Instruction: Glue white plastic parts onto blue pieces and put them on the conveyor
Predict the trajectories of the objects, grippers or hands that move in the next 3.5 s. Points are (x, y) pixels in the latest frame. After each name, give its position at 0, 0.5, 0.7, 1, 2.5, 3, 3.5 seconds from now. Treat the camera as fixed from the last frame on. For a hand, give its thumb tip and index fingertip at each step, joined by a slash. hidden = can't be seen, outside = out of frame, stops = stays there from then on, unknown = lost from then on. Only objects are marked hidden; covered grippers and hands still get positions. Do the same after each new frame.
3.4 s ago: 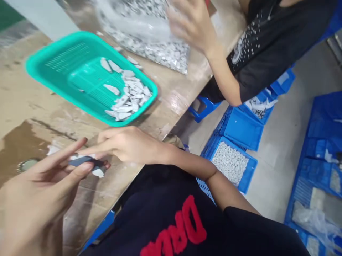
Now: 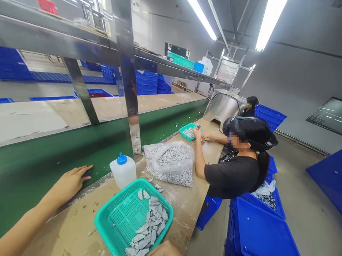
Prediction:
left hand: (91, 174)/(93, 172) (4, 247)/(20, 245) unknown

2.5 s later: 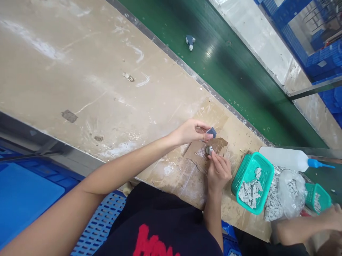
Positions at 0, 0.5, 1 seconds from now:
blue plastic piece: (212, 132) (210, 132) (220, 158)
small white plastic part: (210, 150) (214, 150) (230, 162)
left hand: (214, 139)/(214, 134) (214, 138)/(212, 135) (221, 168)/(220, 157)
right hand: (212, 157)/(210, 152) (216, 158)/(214, 152) (232, 169)/(232, 164)

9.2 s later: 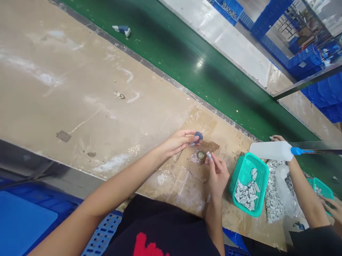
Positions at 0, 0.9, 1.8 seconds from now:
blue plastic piece: (198, 136) (197, 135) (207, 159)
small white plastic part: (209, 156) (202, 154) (216, 164)
left hand: (201, 139)/(201, 135) (200, 139)/(200, 134) (209, 165)/(208, 159)
right hand: (211, 160)/(211, 152) (203, 161)/(201, 156) (217, 169)/(218, 163)

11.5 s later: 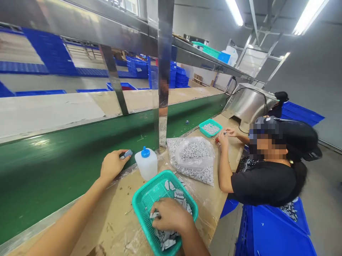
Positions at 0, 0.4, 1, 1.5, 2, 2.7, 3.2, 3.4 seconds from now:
blue plastic piece: (127, 154) (43, 229) hidden hidden hidden hidden outside outside
small white plastic part: (155, 215) (150, 209) outside outside outside outside outside outside
left hand: (131, 154)/(129, 153) (88, 213)/(86, 202) unknown
right hand: (155, 223)/(149, 217) (150, 212)/(148, 208) outside outside outside outside outside outside

